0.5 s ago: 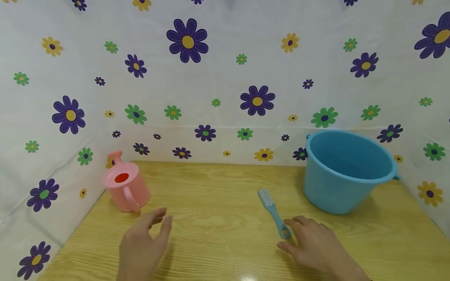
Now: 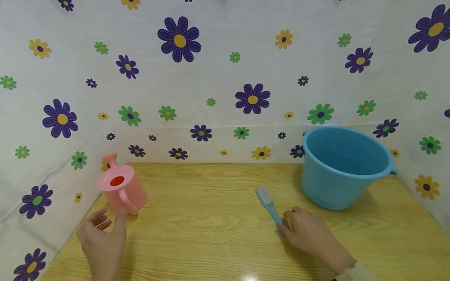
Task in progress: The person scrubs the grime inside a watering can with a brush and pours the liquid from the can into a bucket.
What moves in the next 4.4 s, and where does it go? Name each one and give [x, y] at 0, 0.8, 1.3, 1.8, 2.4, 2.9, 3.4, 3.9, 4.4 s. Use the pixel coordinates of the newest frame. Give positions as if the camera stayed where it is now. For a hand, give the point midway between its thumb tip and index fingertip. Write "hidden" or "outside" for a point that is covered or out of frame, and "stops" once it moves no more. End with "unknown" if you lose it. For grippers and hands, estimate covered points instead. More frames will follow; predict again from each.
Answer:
pink watering can: [123, 190] [123, 189] [122, 189] [124, 191] [124, 191] [124, 191] [126, 192] [130, 190] [136, 191]
left hand: [115, 205] [129, 198] [133, 198] [122, 199] [122, 193] [118, 190] [120, 189] [123, 187] [129, 188]
right hand: [271, 219] [268, 219] [272, 220] [277, 219] [279, 219] [280, 218] [280, 217] stops

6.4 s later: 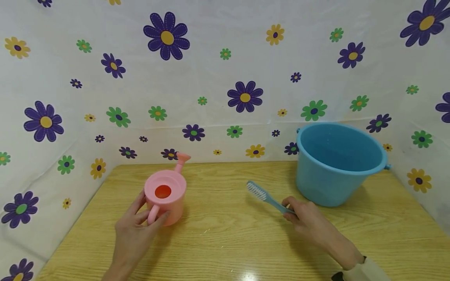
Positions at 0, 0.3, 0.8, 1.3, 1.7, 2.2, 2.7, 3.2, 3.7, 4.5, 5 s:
pink watering can: [165, 196] [170, 197] [175, 198] [180, 198] [187, 197] [196, 197] [203, 196] [209, 197] [211, 197] [216, 195] [217, 195]
blue scrub brush: [272, 202] [270, 199] [262, 196] [260, 198] [258, 197] [253, 197] [248, 198] [246, 200] [240, 197] [238, 195] [232, 197]
left hand: [160, 198] [167, 206] [171, 208] [174, 211] [180, 214] [187, 212] [194, 211] [196, 216] [194, 218] [201, 215] [202, 215]
right hand: [272, 207] [271, 206] [269, 202] [269, 203] [267, 201] [263, 200] [259, 201] [259, 201] [252, 197] [244, 196] [239, 199]

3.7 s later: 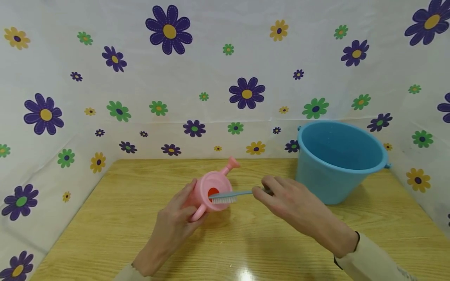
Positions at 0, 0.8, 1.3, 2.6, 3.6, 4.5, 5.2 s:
pink watering can: [212, 194] [216, 192] [217, 192] [219, 192] stops
blue scrub brush: [240, 194] [238, 192] [233, 194] [227, 198] [228, 195] stops
left hand: [195, 214] [201, 211] [202, 211] stops
right hand: [253, 194] [245, 193] [239, 196] [229, 201] [226, 194] [235, 189] [235, 187]

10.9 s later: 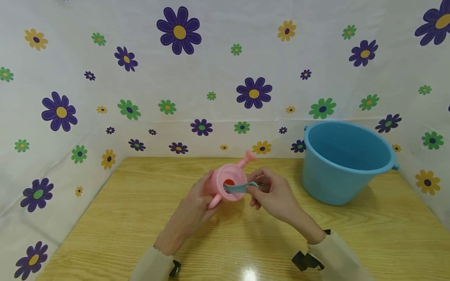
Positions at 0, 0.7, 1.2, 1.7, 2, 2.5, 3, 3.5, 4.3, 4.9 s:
blue scrub brush: [234, 189] [236, 188] [236, 189] [238, 187] [239, 190] [237, 191] [240, 193] [245, 191] [239, 192] [240, 193]
right hand: [239, 183] [237, 183] [233, 184] [244, 181] [244, 185] [237, 188] [240, 189] [249, 186] [241, 188] [240, 193]

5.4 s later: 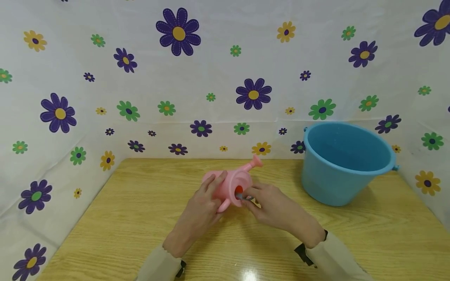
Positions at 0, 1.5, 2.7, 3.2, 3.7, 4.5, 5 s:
right hand: [234, 198] [243, 192] [232, 196] [238, 198] [234, 194] [235, 195] [243, 192]

